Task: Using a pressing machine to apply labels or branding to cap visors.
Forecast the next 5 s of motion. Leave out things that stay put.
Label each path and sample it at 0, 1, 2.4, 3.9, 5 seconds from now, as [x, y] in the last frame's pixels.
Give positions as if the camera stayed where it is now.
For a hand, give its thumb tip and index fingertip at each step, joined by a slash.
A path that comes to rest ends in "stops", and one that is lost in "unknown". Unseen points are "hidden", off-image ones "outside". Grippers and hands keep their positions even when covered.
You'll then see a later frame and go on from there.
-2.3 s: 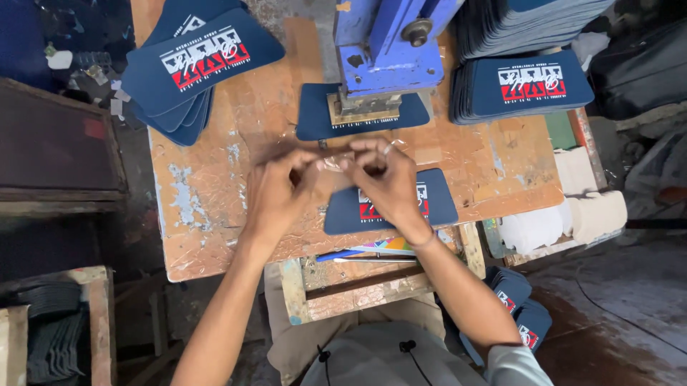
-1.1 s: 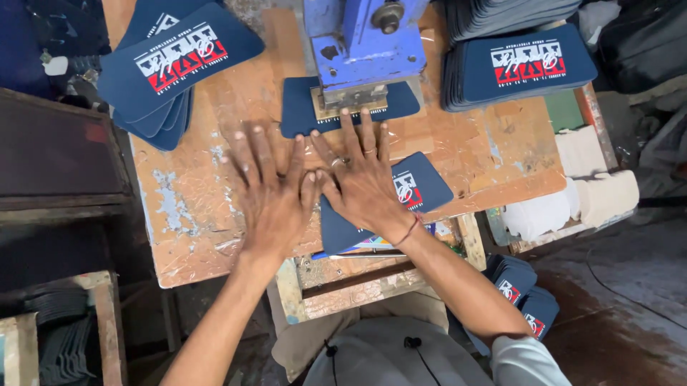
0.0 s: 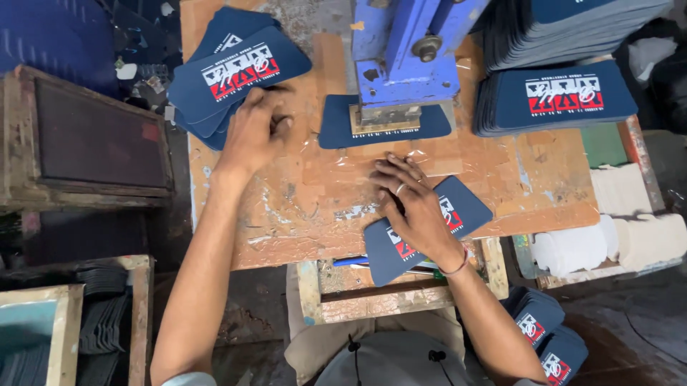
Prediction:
piece of brown tape: hidden [278, 101] [346, 22] [339, 24] [339, 24]
left hand: [287, 122]/[289, 96] [283, 120]/[284, 101] [356, 35]/outside [301, 142]/[299, 134] [306, 140]/[311, 136]
right hand: [383, 193]/[373, 179] [384, 193]/[375, 181] [382, 201]/[373, 192] [338, 167]/[320, 139] [343, 176]/[327, 148]

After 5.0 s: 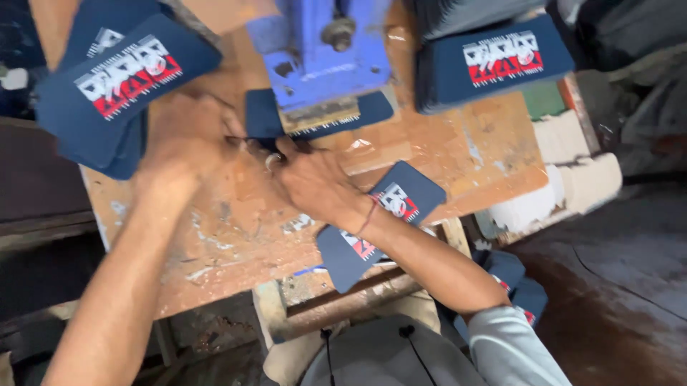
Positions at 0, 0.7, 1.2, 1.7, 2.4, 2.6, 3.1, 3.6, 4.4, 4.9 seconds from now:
navy visor panel with red and white print: [319, 115] [319, 115] [319, 115] [312, 105] [162, 14] [133, 58] [108, 67] stops
navy visor panel with red and white print: [380, 223] [380, 223] [380, 223] [352, 194] [345, 185] [317, 118] [304, 106] [312, 107] stops
left hand: [236, 139]/[240, 133] [263, 175]/[258, 148] [269, 170]/[266, 144] [242, 98]/[221, 69] [98, 17]/outside [75, 68]/[53, 41] [247, 128]/[239, 92] [189, 71]/[151, 30] [259, 119]/[250, 80] [260, 119]/[249, 84]
right hand: [285, 173]/[261, 144] [363, 149]/[349, 128] [376, 182]/[366, 151] [368, 202]/[367, 178] [315, 266]/[311, 209] [281, 192]/[281, 131] [267, 190]/[264, 139] [336, 224]/[331, 183] [338, 161]/[351, 121] [342, 161]/[352, 123]

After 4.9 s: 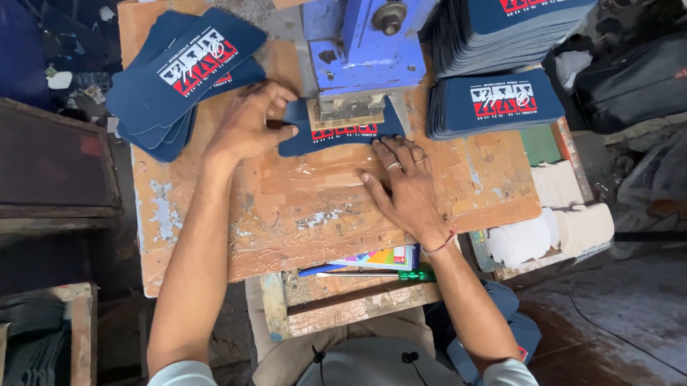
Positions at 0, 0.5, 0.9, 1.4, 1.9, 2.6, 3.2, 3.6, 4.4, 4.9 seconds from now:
navy visor panel with red and white print: [343, 127] [342, 126] [335, 130] [259, 87] [180, 44] [137, 42] [131, 65] [153, 67] [163, 57] [170, 56]
left hand: [295, 132]/[290, 101] [299, 134]/[298, 100] [296, 138]/[295, 105] [212, 80]/[215, 52] [121, 71]/[113, 42] [80, 72]/[94, 55] [71, 86]/[77, 76] [98, 101]/[86, 68] [108, 98]/[103, 72] [112, 99]/[100, 61]
right hand: [365, 176]/[378, 143] [371, 170]/[383, 144] [370, 174]/[379, 145] [370, 172]/[377, 145] [372, 174]/[378, 167] [372, 170]/[381, 172] [368, 191]/[374, 187] [373, 190]/[377, 187] [371, 187]/[378, 186] [376, 183]/[380, 181]

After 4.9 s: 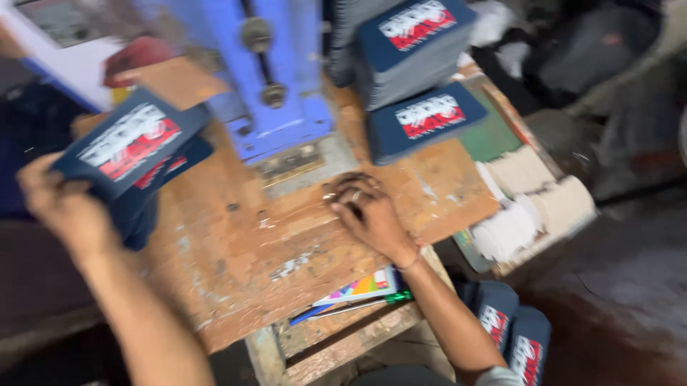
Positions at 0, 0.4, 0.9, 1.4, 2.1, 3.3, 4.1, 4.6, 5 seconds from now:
navy visor panel with red and white print: [150, 175] [150, 175] [150, 175] [150, 175] [150, 175] [148, 223] [331, 246] [310, 270] [317, 269]
navy visor panel with red and white print: [129, 142] [129, 137] [128, 136] [131, 134] [19, 122] [42, 120] [121, 194] [273, 248] [300, 256]
left hand: [85, 191]/[67, 161] [75, 182]/[58, 155] [75, 183]/[57, 153] [77, 179]/[59, 150] [31, 197]/outside [35, 194]/outside [72, 263]/[30, 236] [219, 293]/[200, 260] [275, 318]/[224, 278]
right hand: [334, 206]/[338, 203] [327, 204]/[333, 202] [327, 203]/[332, 200] [327, 201]/[332, 198] [311, 208]/[314, 204] [174, 203]/[150, 204] [350, 265]/[334, 253] [361, 253]/[357, 236] [357, 260]/[355, 210]

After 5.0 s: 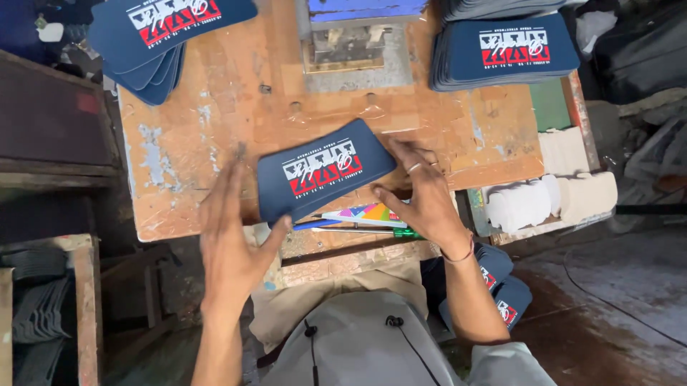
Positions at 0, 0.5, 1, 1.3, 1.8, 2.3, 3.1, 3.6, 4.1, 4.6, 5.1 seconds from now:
navy visor panel with red and white print: [335, 188] [325, 190] [325, 187] [325, 184] [327, 191] [312, 168] [305, 173] [299, 174] [296, 173] [290, 178] [290, 179]
navy visor panel with red and white print: [323, 167] [321, 176] [320, 176] [320, 174] [323, 177] [346, 171] [419, 153] [416, 159] [419, 162] [401, 159] [395, 161]
left hand: [282, 221]/[241, 165] [283, 224]/[245, 182] [283, 224]/[239, 180] [283, 221]/[238, 180] [281, 220]/[240, 174] [269, 201]/[259, 175] [246, 190]/[234, 175] [238, 188]/[227, 177] [233, 188]/[223, 176] [237, 191]/[224, 184] [237, 192]/[223, 186]
right hand: [377, 190]/[393, 138] [376, 194]/[381, 155] [375, 191]/[381, 158] [377, 191]/[383, 157] [381, 182]/[381, 153] [408, 172]/[415, 166] [475, 159]/[478, 152] [473, 163]/[476, 155] [477, 163]/[479, 157] [469, 167]/[476, 155] [462, 168]/[465, 152]

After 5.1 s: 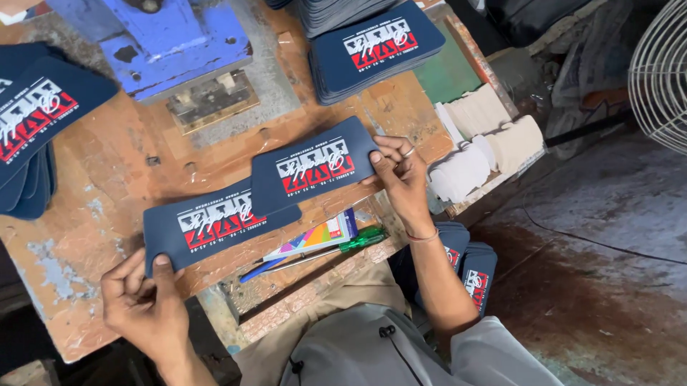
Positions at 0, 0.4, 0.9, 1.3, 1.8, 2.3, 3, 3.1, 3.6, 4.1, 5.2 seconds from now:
navy visor panel with red and white print: [220, 221] [228, 213] [243, 206] [164, 257] [180, 254] [180, 254] [180, 254] [180, 254] [185, 257] [227, 239] [238, 111]
navy visor panel with red and white print: [315, 167] [318, 159] [368, 139] [320, 167] [216, 115] [218, 117] [226, 114] [227, 113] [230, 113] [231, 120] [366, 152]
left hand: [160, 258]/[143, 256] [162, 252]/[147, 248] [176, 247]/[163, 246] [81, 309]/[63, 306] [116, 189]/[93, 146] [147, 186]/[152, 149] [173, 190]/[172, 161] [174, 190]/[173, 159] [152, 285]/[95, 244] [185, 264]/[170, 246] [172, 141]/[153, 113]
right hand: [375, 154]/[374, 138] [376, 147]/[378, 139] [422, 137]/[429, 134] [332, 216]/[331, 176] [207, 207]/[188, 154] [216, 201]/[212, 158] [229, 195]/[216, 158] [231, 195]/[216, 159] [251, 164]/[236, 145] [304, 118]/[292, 110] [218, 204]/[203, 149]

